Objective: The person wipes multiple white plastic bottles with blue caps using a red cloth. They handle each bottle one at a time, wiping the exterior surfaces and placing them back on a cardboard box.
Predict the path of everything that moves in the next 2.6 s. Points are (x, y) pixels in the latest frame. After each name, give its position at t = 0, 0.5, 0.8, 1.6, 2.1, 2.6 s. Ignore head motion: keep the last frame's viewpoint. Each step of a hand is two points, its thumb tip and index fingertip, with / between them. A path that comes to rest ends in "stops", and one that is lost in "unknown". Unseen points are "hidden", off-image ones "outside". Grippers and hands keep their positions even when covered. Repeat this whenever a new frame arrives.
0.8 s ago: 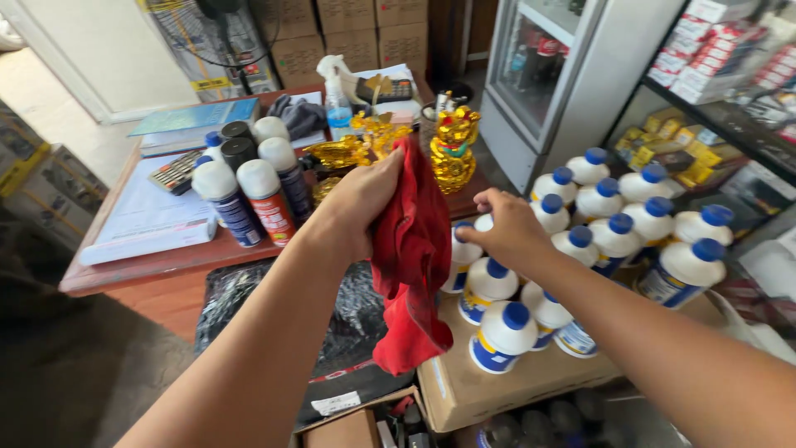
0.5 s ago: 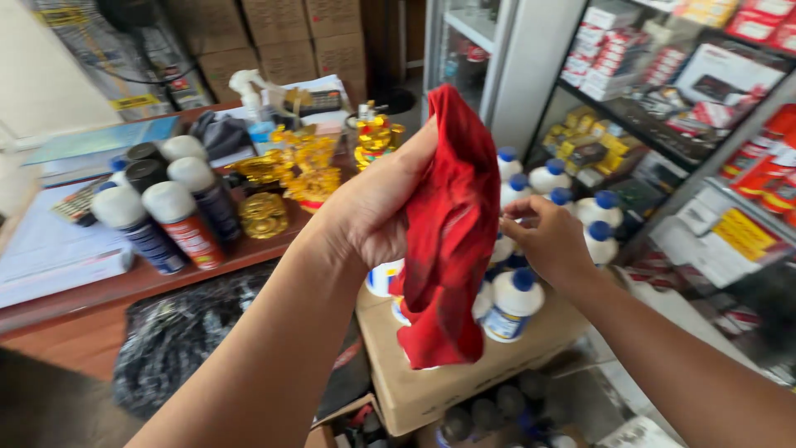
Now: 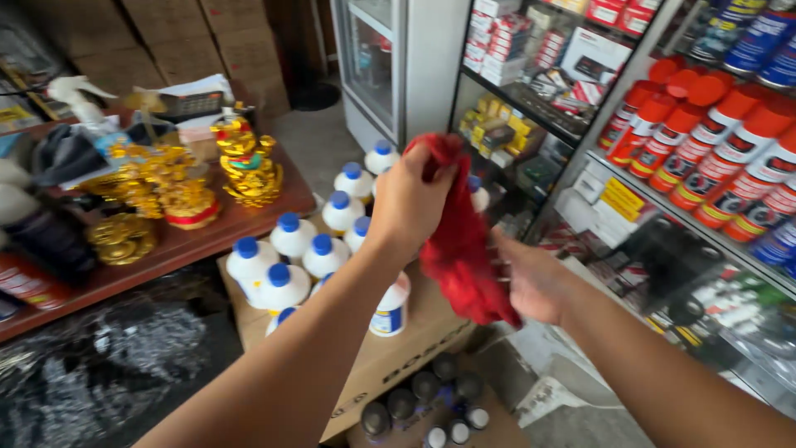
red cloth: (460, 236) (462, 270) (469, 276) (466, 262) (481, 237) (512, 218)
white plastic bottle with blue cap: (477, 235) (482, 240) (485, 243) (526, 247) (548, 219) (555, 229)
left hand: (458, 166)/(453, 149) (472, 228)/(455, 212) (476, 236)/(464, 222) (474, 148)/(485, 168) (508, 224)/(513, 232) (562, 246)/(557, 225)
right hand: (499, 237)/(477, 251) (504, 293)/(506, 295) (522, 274)/(517, 264) (513, 310)/(529, 257) (524, 286)/(545, 252) (507, 296)/(567, 262)

